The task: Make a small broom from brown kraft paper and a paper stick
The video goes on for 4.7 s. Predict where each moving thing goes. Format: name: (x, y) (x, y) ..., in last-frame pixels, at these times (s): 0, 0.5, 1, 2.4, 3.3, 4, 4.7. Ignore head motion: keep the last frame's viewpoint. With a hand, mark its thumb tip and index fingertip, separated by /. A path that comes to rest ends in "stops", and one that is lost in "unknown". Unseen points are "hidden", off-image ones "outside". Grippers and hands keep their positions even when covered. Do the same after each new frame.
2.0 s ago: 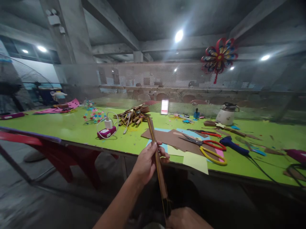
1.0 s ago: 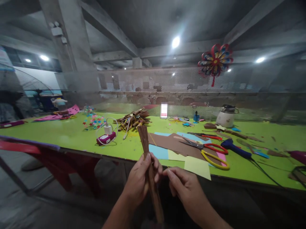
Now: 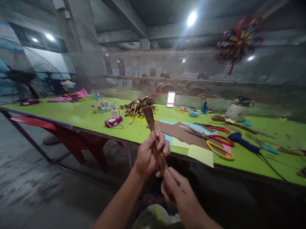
brown paper broom: (157, 148) (162, 146) (162, 147) (166, 143) (166, 140) (156, 139) (187, 153)
left hand: (156, 132)/(159, 137) (164, 138)/(165, 138) (164, 137)/(164, 140) (166, 136)/(167, 139) (169, 136)/(170, 141) (162, 132)/(163, 132) (193, 150)/(194, 156)
right hand: (165, 171)/(159, 181) (166, 165)/(164, 174) (168, 164)/(167, 173) (181, 154)/(180, 156) (173, 151)/(173, 157) (197, 172)/(194, 168) (201, 134)/(191, 136)

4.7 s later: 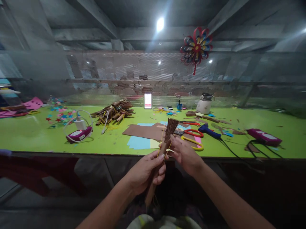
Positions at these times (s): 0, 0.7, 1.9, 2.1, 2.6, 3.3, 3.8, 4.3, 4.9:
brown paper broom: (160, 159) (147, 152) (153, 155) (156, 158) (155, 156) (155, 156) (159, 147) (152, 128) (152, 124)
left hand: (165, 155)/(167, 160) (155, 154)/(153, 151) (157, 164)/(163, 155) (159, 161)/(158, 163) (159, 159)/(156, 161) (162, 158)/(159, 162) (166, 151)/(161, 154) (161, 130)/(161, 133) (159, 125)/(159, 128)
right hand: (170, 137)/(164, 139) (152, 158)/(146, 154) (177, 165)/(180, 173) (184, 166)/(187, 172) (179, 160)/(183, 166) (180, 159)/(184, 165) (186, 145)/(190, 151) unknown

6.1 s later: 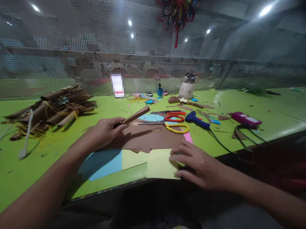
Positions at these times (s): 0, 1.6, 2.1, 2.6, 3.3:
brown paper broom: (115, 127) (111, 127) (110, 130) (109, 132) (95, 125)
large brown kraft paper sheet: (140, 137) (140, 137) (140, 137) (140, 137) (140, 123)
pale yellow paper sheet: (163, 163) (158, 159) (151, 155) (159, 153) (159, 153)
right hand: (178, 172)/(172, 164) (164, 175)/(161, 168) (155, 167)/(150, 157) (174, 150)/(170, 146) (162, 123)/(159, 125)

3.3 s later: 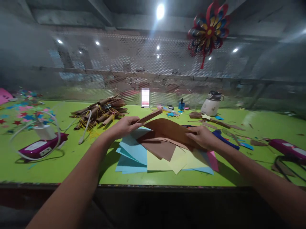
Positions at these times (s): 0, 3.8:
brown paper broom: (133, 125) (133, 136)
large brown kraft paper sheet: (165, 130) (173, 151)
left hand: (142, 125)/(140, 128) (142, 135)/(138, 139)
right hand: (186, 133)/(182, 135) (195, 140)/(186, 134)

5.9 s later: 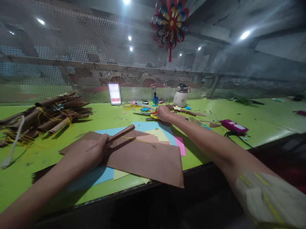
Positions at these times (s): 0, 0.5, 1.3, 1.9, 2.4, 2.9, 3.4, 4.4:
brown paper broom: hidden (100, 150) (98, 142) (97, 140) (100, 140) (100, 141) (105, 135) (126, 40)
small brown kraft paper piece: (147, 138) (142, 137) (151, 129) (146, 193) (159, 163) (168, 142) (161, 139) (141, 152)
right hand: (154, 115)/(154, 114) (149, 142)/(152, 139) (156, 127)/(158, 128) (167, 184)/(170, 188) (174, 162)/(177, 169) (177, 146)/(181, 148) (166, 142)/(164, 136) (149, 160)/(141, 162)

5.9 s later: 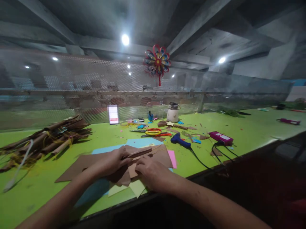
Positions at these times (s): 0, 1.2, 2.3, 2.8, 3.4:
brown paper broom: (122, 159) (120, 168) (119, 173) (119, 175) (121, 174)
small brown kraft paper piece: (135, 169) (131, 160) (129, 163) stops
left hand: (135, 158)/(132, 161) (130, 168)/(127, 166) (122, 173)/(125, 173) (124, 174)/(127, 166) (129, 171)/(130, 173)
right hand: (143, 172)/(141, 174) (135, 172)/(134, 175) (135, 165)/(134, 171) (131, 163)/(136, 163) (134, 163)/(135, 165)

